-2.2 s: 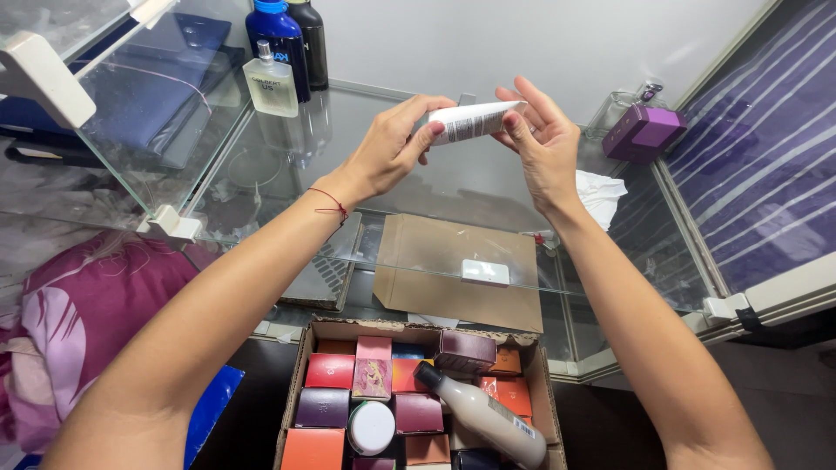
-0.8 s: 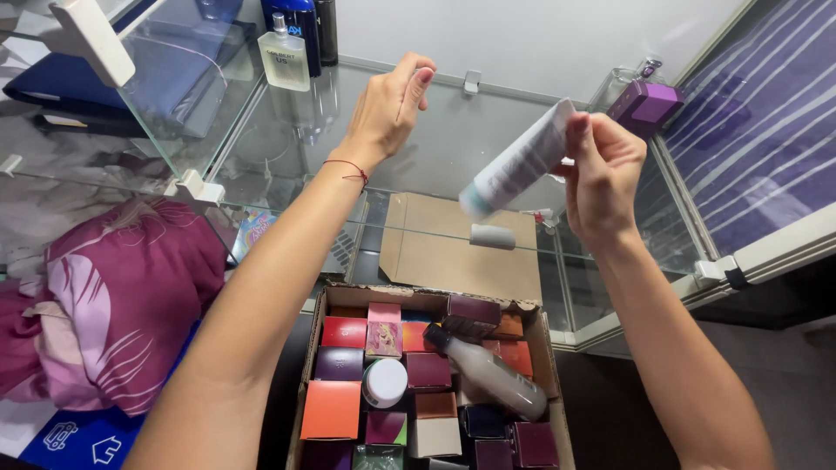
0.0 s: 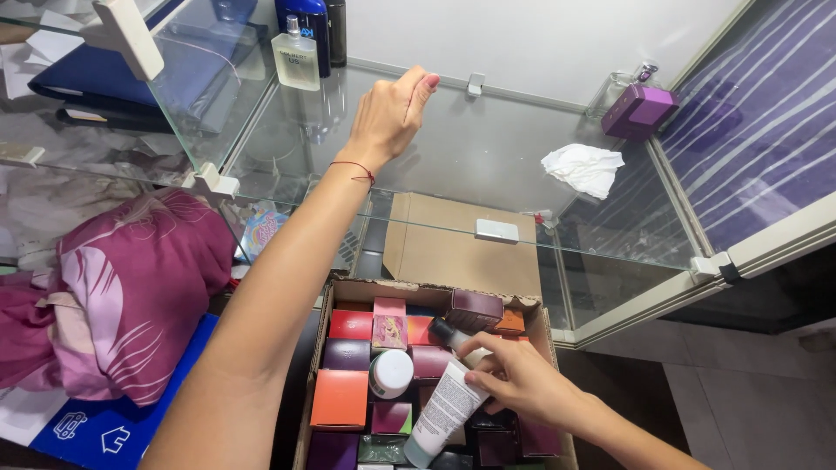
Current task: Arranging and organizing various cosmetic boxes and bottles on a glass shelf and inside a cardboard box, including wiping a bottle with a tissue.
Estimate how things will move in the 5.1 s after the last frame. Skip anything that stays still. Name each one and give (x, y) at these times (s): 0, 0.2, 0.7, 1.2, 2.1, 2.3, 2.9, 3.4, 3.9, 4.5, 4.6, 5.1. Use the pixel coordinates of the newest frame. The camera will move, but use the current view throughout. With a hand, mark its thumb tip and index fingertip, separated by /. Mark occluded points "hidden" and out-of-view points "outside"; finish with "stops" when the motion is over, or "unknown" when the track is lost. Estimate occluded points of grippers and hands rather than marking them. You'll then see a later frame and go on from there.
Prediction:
white cosmetic tube: (447, 407) (447, 408) (453, 391) stops
purple cosmetic box: (639, 112) (639, 112) (629, 108) (627, 112) (495, 109) (490, 118) (484, 127) (472, 109) (464, 129) (482, 123) (481, 123) (474, 133)
left hand: (432, 77)/(416, 102) (421, 71)/(416, 95) (427, 73)/(422, 95) (436, 82)/(416, 104) (462, 112)/(458, 99) (462, 118)/(452, 114) (461, 116)/(446, 118) (446, 87)/(436, 113) (440, 92)/(433, 140) (467, 126)/(444, 129) (465, 118)/(440, 130) (463, 116)/(439, 130)
right hand: (466, 376)/(460, 367) (475, 374)/(479, 367) (633, 104)/(635, 77) (645, 126)/(648, 83) (511, 101)/(514, 79) (507, 104)/(504, 88) (502, 112)/(498, 89) (500, 130)/(511, 73) (479, 131)/(491, 102) (500, 109)/(497, 96) (506, 105)/(494, 94) (487, 130)/(492, 93)

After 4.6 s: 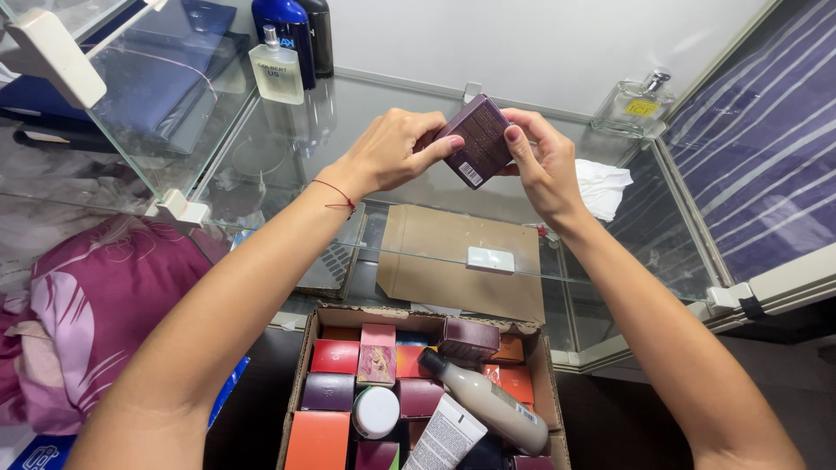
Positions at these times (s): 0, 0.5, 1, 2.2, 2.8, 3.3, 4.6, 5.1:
purple cosmetic box: (479, 141) (473, 151) (460, 312) (405, 453) stops
white tissue: (602, 188) (602, 188) (602, 188) (576, 184) (621, 200) (609, 146) (572, 141) (529, 210)
left hand: (461, 139)/(435, 150) (459, 137)/(434, 150) (433, 106)/(420, 141) (433, 102)/(417, 143) (439, 107)/(422, 148) stops
right hand: (506, 125)/(493, 112) (485, 150)/(491, 110) (472, 342)/(472, 293) (555, 200)/(551, 166) (600, 216)/(609, 187) (583, 148)/(614, 138) (544, 145)/(565, 130) (509, 245)/(510, 195)

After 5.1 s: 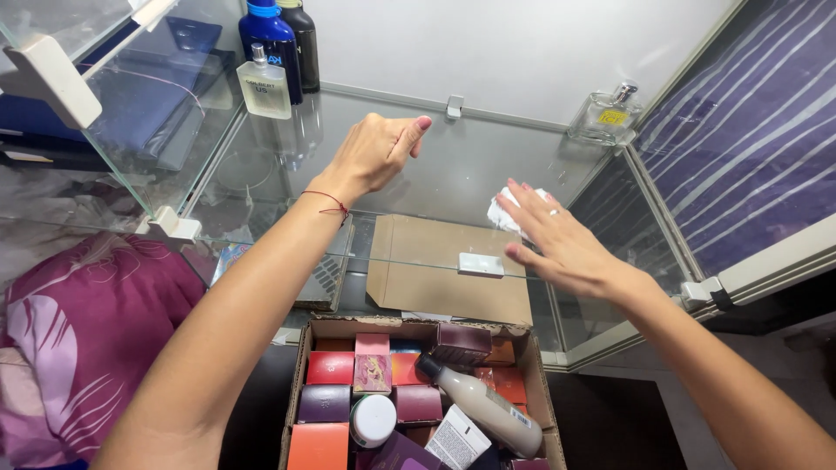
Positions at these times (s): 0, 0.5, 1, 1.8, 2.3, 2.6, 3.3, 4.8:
white tissue: (515, 211) (621, 196) (569, 256) (533, 140) (497, 130) (474, 174) (630, 239) (557, 148)
right hand: (498, 246)/(496, 199) (581, 192)/(624, 186) (555, 307)/(557, 241) (494, 137)/(535, 133) (456, 129)/(499, 124) (450, 193)/(467, 162) (603, 255)/(628, 219) (527, 165)/(542, 149)

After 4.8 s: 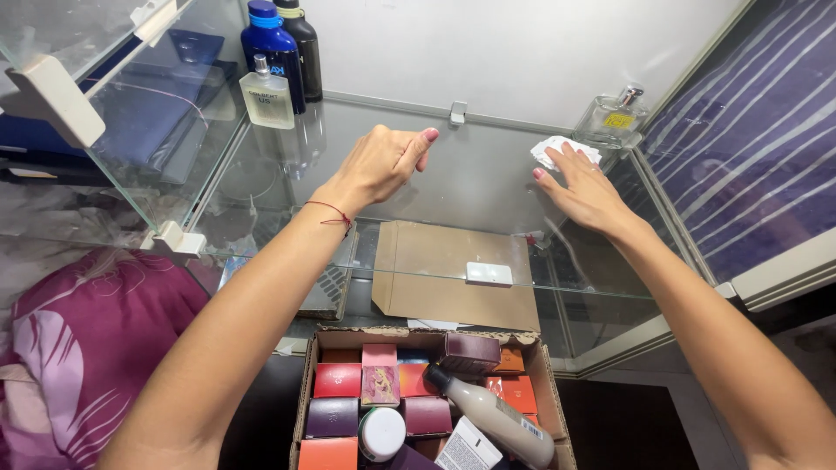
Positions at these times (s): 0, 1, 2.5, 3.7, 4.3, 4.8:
white tissue: (563, 153) (617, 248) (552, 269) (492, 149) (498, 142) (498, 133)
blue Kaiak bottle: (273, 56) (273, 56) (273, 56) (285, 39) (319, 52) (398, 88)
left hand: (428, 127)/(415, 172) (431, 129)/(414, 178) (427, 119)/(413, 165) (308, 53)/outside (338, 66)/(301, 12) (421, 96)/(393, 36)
right hand: (533, 170)/(547, 153) (631, 270)/(632, 269) (575, 280)/(584, 295) (489, 147)/(487, 136) (496, 136)/(496, 125) (501, 128)/(505, 115)

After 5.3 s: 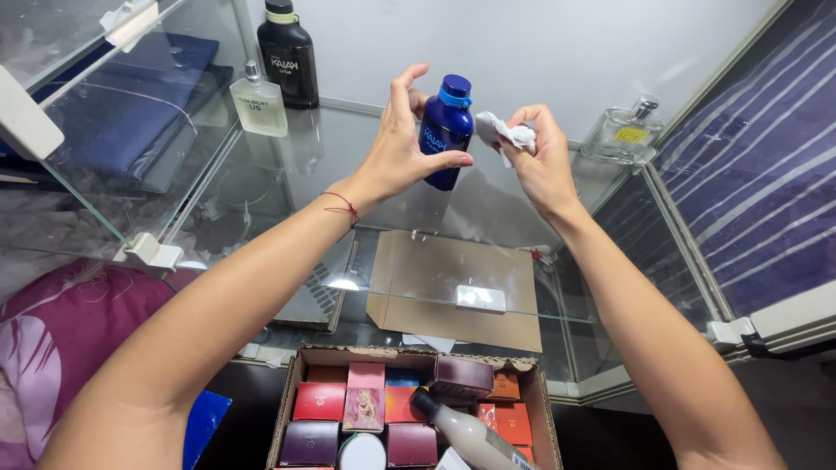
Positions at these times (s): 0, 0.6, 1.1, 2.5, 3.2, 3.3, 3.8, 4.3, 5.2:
white tissue: (504, 133) (515, 113) (464, 140) (468, 141) (509, 109) (509, 106) (517, 109) (431, 168) (426, 168)
blue Kaiak bottle: (445, 133) (434, 127) hidden (432, 126) (464, 165) (461, 159) (438, 132) (412, 103) (446, 122)
left hand: (473, 163)/(426, 69) (466, 158)/(452, 136) (463, 173)/(466, 149) (471, 147)/(458, 137) (488, 201)/(489, 183) (488, 191)/(486, 177) (458, 103)/(468, 140) (384, 60)/(447, 101) (429, 95)/(466, 142)
right hand: (498, 135)/(509, 130) (516, 123)/(490, 97) (455, 167)/(425, 150) (472, 151)/(446, 128) (502, 113)/(471, 121) (509, 111)/(482, 122) (514, 121)/(504, 88) (454, 182)/(417, 163) (438, 188)/(405, 165)

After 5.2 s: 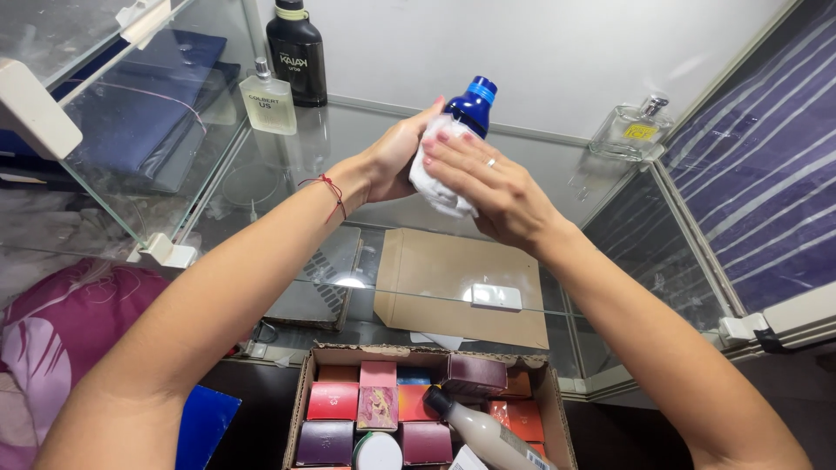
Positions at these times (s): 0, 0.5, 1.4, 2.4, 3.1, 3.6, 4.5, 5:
white tissue: (443, 167) (442, 165) (457, 144) (475, 138) (487, 174) (478, 174) (625, 178) (634, 174)
blue Kaiak bottle: (464, 120) (453, 114) (454, 150) (413, 89) (452, 113) (456, 128) (637, 143) (654, 143)
left hand: (444, 93)/(480, 140) (451, 82)/(465, 134) (445, 91)/(492, 120) (369, 53)/(440, 72) (481, 132)/(454, 73) (490, 140)/(442, 108) (465, 145)/(454, 106) (461, 143)/(450, 109)
right hand: (454, 187)/(421, 164) (461, 193)/(427, 162) (481, 164)/(441, 135) (471, 174)/(440, 159) (456, 164)/(469, 132) (443, 173)/(495, 102) (589, 164)/(654, 161) (606, 161)/(674, 160)

